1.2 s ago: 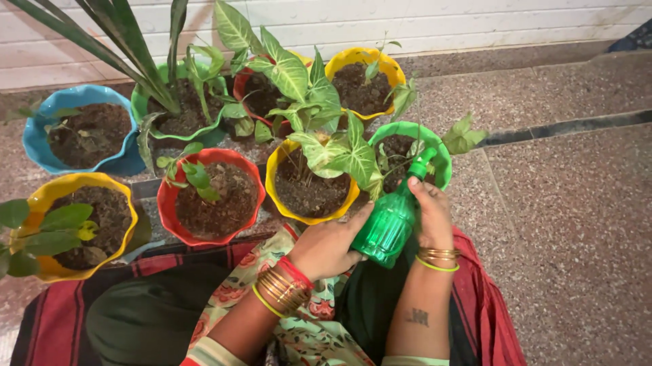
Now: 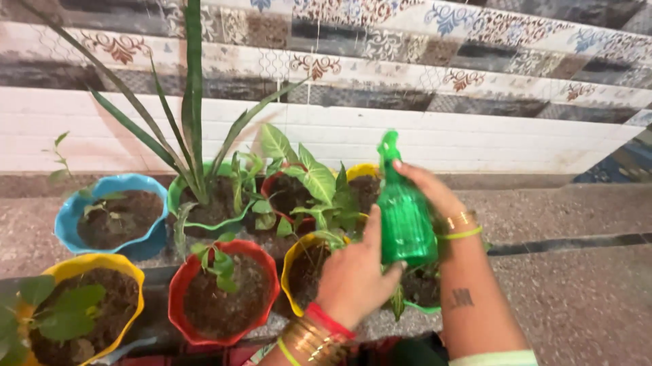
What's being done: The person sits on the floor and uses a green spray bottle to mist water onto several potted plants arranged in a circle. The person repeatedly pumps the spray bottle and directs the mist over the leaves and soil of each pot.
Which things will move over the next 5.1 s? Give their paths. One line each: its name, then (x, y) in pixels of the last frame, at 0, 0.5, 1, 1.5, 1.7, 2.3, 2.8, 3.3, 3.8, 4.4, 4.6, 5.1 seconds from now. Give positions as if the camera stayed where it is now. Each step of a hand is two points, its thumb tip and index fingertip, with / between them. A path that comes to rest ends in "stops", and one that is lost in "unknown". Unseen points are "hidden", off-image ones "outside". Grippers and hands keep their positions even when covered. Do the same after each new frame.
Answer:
green spray bottle: (404, 211) (291, 218) (247, 208) (196, 231) (154, 229) (109, 260) (133, 333) (238, 326) (270, 349) (262, 353) (269, 359) (426, 336)
left hand: (398, 268)/(368, 208) (291, 263)/(259, 215) (246, 267)/(207, 211) (193, 282)/(153, 232) (154, 284)/(101, 234) (116, 319)/(50, 274) outside/(84, 333) outside/(188, 326) outside/(255, 328) outside/(243, 328) outside/(239, 330) outside/(414, 302)
right hand: (395, 168)/(383, 180) (276, 177)/(276, 187) (233, 163)/(231, 176) (179, 190)/(183, 203) (134, 180)/(138, 198) (73, 215)/(89, 235) (100, 282)/(105, 302) (251, 267)/(242, 248) (266, 291)/(247, 304) (293, 304)/(286, 308) (303, 313)/(294, 308) (469, 309)/(445, 272)

